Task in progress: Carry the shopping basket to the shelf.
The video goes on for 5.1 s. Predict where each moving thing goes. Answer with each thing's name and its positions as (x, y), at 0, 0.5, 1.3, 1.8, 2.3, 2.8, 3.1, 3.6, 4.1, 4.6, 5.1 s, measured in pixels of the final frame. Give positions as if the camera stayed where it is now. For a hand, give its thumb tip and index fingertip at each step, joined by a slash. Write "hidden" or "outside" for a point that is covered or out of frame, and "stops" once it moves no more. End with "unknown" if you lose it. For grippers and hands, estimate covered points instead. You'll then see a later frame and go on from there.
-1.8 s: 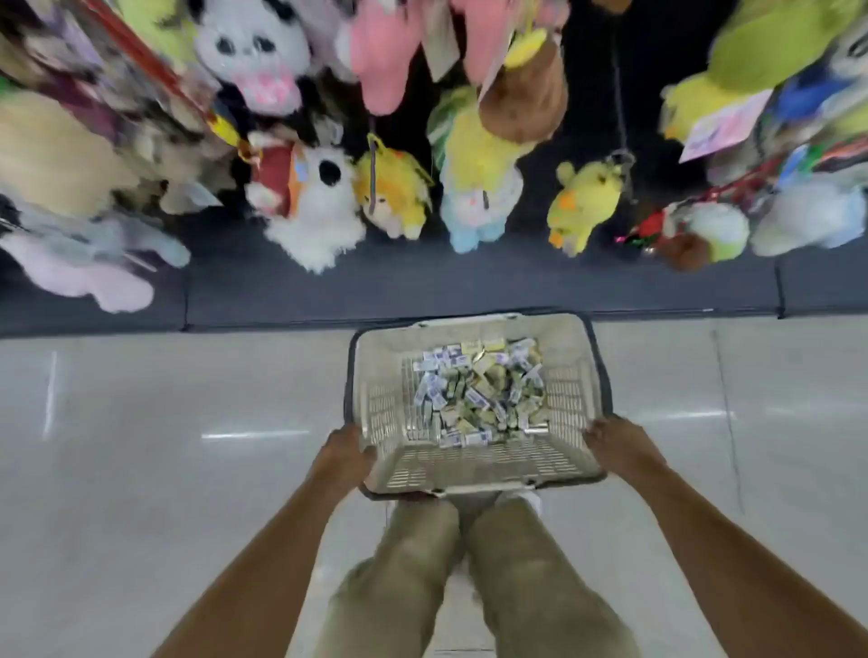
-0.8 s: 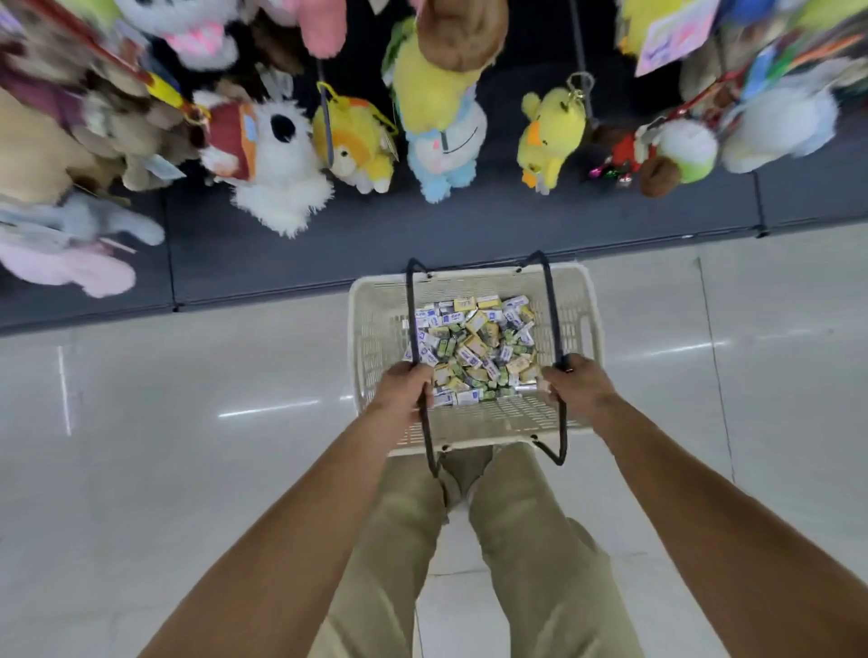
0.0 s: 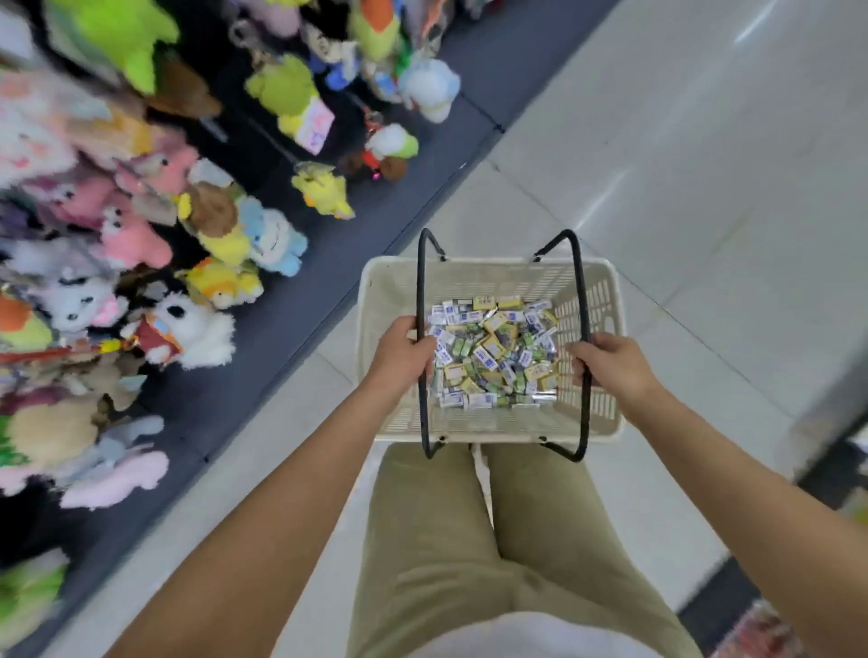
beige shopping basket with small boxed erasers: (491, 350) (675, 239) outside outside outside outside outside outside outside outside outside
left hand: (427, 340)/(430, 329) (634, 186)/(637, 183) outside outside outside outside outside outside outside outside outside
right hand: (566, 348)/(571, 353) (750, 257)/(752, 263) outside outside outside outside outside outside outside outside outside

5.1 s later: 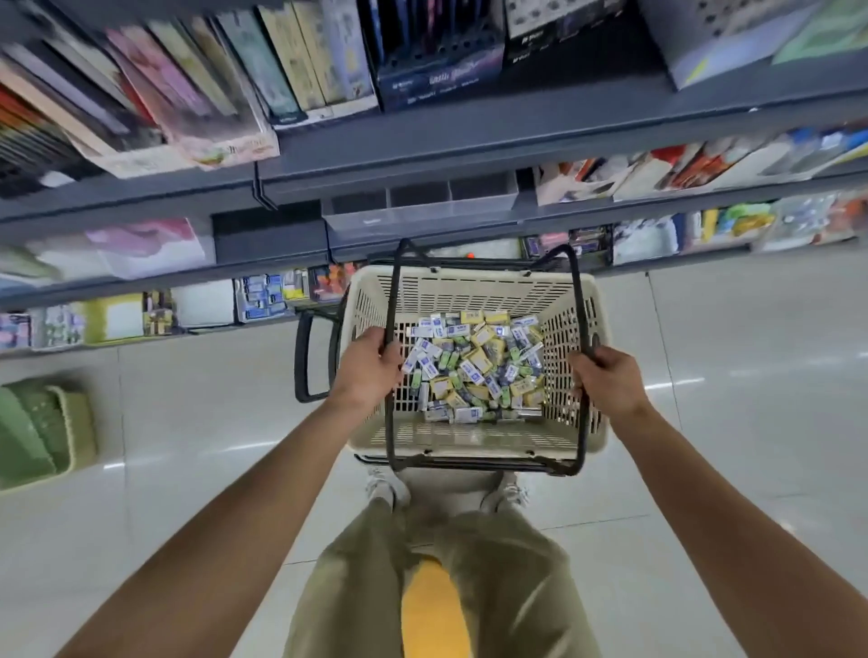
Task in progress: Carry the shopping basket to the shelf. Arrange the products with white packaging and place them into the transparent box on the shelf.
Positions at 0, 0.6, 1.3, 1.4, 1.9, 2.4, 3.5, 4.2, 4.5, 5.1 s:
white and blue eraser: hidden hidden hidden hidden (467, 356) (416, 310) (427, 318) (438, 328) (420, 336) (414, 329)
white and blue eraser: hidden hidden hidden hidden hidden hidden (479, 338) (461, 336) (442, 338) (436, 320)
left hand: (392, 340)/(393, 350) (353, 371)/(348, 348) (450, 348)/(448, 334) (458, 358)/(453, 346) (465, 363)/(466, 355) (417, 326)/(417, 308) (422, 328)/(429, 328) (454, 336)/(446, 336) (436, 337)/(433, 339) (411, 322)/(427, 323)
right hand: (568, 355)/(571, 374) (595, 378)/(615, 371) (471, 375)/(487, 374) (465, 380)/(484, 371) (467, 367)/(473, 351) (463, 334)/(459, 324) (482, 342)/(481, 330) (462, 345)/(459, 334) (445, 348)/(445, 336) (436, 334)/(444, 324)

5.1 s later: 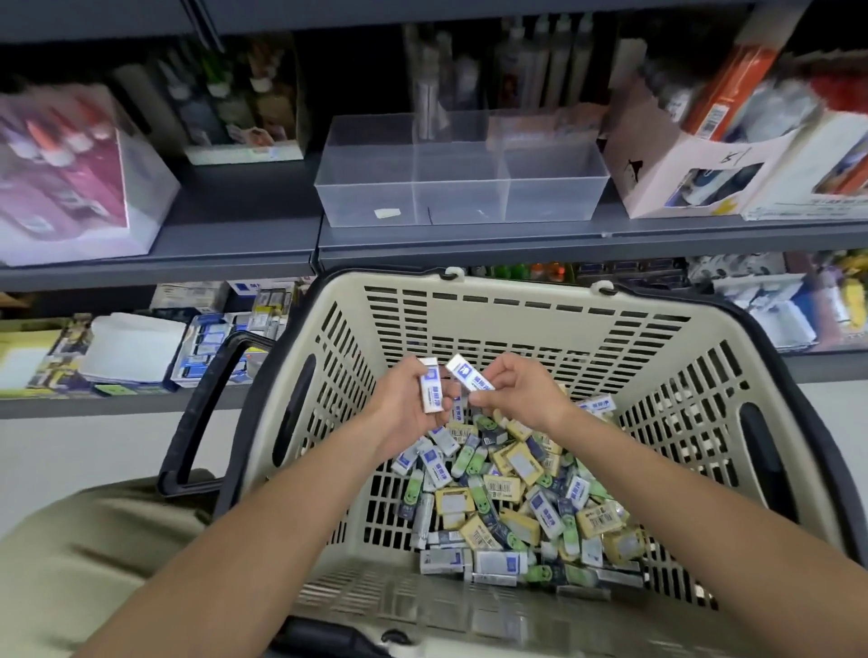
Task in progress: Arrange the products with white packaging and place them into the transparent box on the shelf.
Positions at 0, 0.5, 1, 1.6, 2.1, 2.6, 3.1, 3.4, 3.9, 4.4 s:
white and blue eraser: (430, 385) (392, 371) (373, 358) (372, 373) (358, 296) (276, 203) (293, 199) (296, 194) (280, 183) (301, 183)
white and blue eraser: (469, 376) (426, 371) (390, 356) (389, 371) (379, 299) (298, 203) (315, 199) (319, 194) (327, 131) (337, 190)
white and blue eraser: hidden (425, 399) (425, 399) (415, 391) (399, 330) (342, 148) (332, 198) (338, 208) stops
left hand: (428, 371)/(454, 377) (417, 369)/(416, 366) (393, 357)/(388, 348) (392, 371)/(389, 362) (379, 290)/(381, 283) (290, 202)/(288, 191) (305, 205)/(303, 188) (310, 190)/(309, 181) (285, 181)/(283, 174) (295, 191)/(282, 175)
right hand: (467, 401)/(482, 386) (422, 396)/(438, 385) (444, 383)/(436, 376) (430, 398)/(418, 374) (410, 314)/(408, 304) (355, 146)/(350, 134) (330, 199)/(331, 189) (342, 206)/(337, 189) (339, 118)/(330, 107) (336, 182)/(335, 187)

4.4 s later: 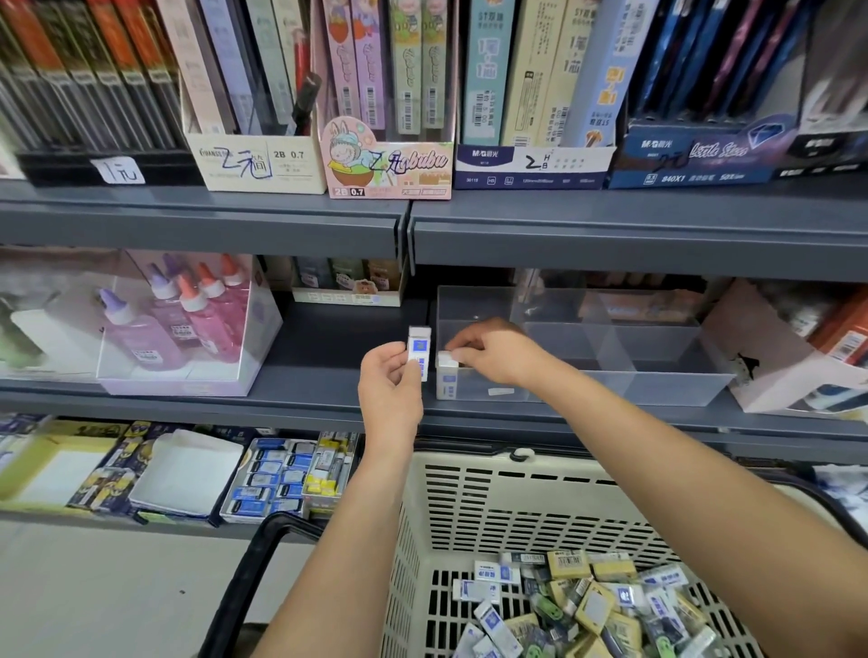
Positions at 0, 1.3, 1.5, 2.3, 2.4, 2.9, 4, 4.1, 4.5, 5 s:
white and blue eraser: hidden hidden hidden hidden hidden (515, 614) (512, 569) (516, 572) (438, 532) (447, 552)
white and blue eraser: hidden hidden hidden (505, 629) (514, 619) (562, 597) (540, 565) (540, 568) (461, 554) (464, 580)
white and blue eraser: hidden hidden hidden outside outside outside outside outside (505, 655) (504, 625)
white and blue eraser: hidden hidden hidden outside outside outside outside outside outside (518, 634)
left hand: (413, 360)/(402, 343) (447, 374)/(434, 351) (473, 414)/(475, 404) (476, 610)/(474, 588) (477, 613)/(480, 588) (505, 617)/(505, 600) (533, 537)/(549, 554) (539, 543)/(557, 558) (477, 532)/(479, 537) (486, 562)/(482, 564)
right hand: (450, 352)/(444, 351) (486, 345)/(473, 334) (566, 448)/(553, 446) (510, 640)/(519, 623) (515, 627)/(524, 622) (568, 607)/(577, 604) (550, 579)/(542, 568) (547, 579)/(537, 572) outside/(467, 617) (509, 635)/(516, 627)

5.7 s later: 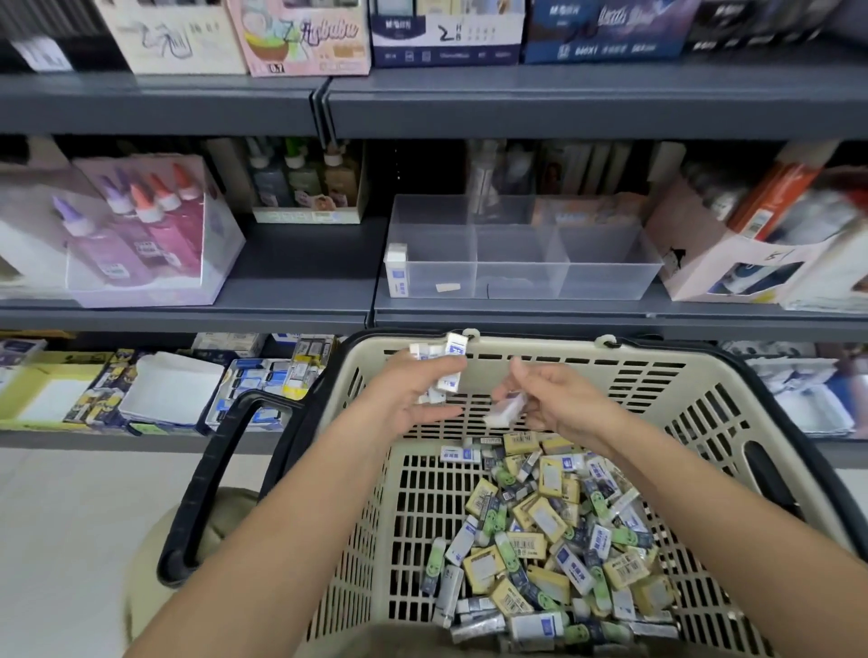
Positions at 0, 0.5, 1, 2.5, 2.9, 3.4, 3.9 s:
white and blue eraser: (419, 358) (377, 304) (350, 275) (352, 275) (364, 275) (352, 276) (351, 271)
white and blue eraser: (435, 373) (395, 300) (360, 266) (368, 265) (380, 265) (361, 266) (373, 261)
white and blue eraser: (452, 362) (413, 300) (372, 258) (391, 263) (396, 247) (414, 204) (400, 241)
white and blue eraser: (506, 410) (461, 326) (426, 217) hidden hidden hidden hidden
left hand: (471, 362)/(453, 358) (427, 299)/(413, 290) (385, 263)/(364, 251) (388, 264)/(382, 256) (395, 263)/(396, 261) (380, 274)/(374, 263) (373, 274)/(372, 254)
right hand: (500, 378)/(491, 396) (484, 324)/(479, 322) (449, 213)/(446, 214) (387, 235)/(385, 243) (402, 228)/(388, 232) (428, 194)/(425, 192) (416, 234)/(407, 247)

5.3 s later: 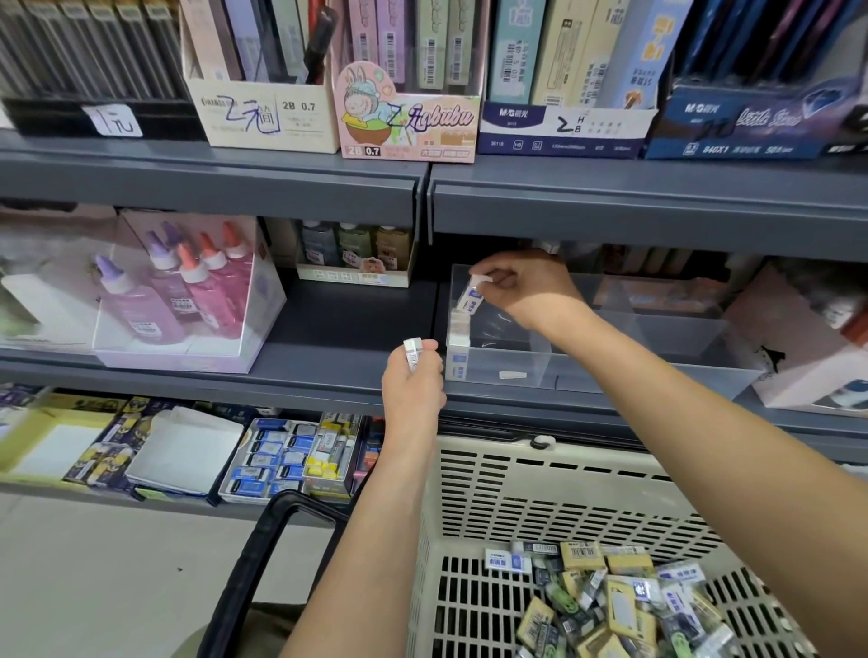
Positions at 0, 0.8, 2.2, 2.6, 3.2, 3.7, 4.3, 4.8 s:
white and blue eraser: (414, 354) (412, 349) (421, 317) (464, 337) (481, 354) (477, 359) stops
white and blue eraser: (473, 294) (482, 307) (461, 310) hidden hidden hidden hidden hidden
left hand: (430, 355)/(440, 343) (428, 353)/(439, 338) (421, 317)/(427, 317) (464, 323)/(463, 314) (457, 363)/(451, 339) (464, 379)/(445, 346) (536, 622)/(530, 620) outside
right hand: (480, 285)/(469, 273) (489, 295)/(477, 284) (483, 312)/(464, 312) (471, 303)/(467, 313) (482, 331)/(482, 338) (542, 323)/(520, 334) outside/(561, 657) (551, 601)/(538, 596)

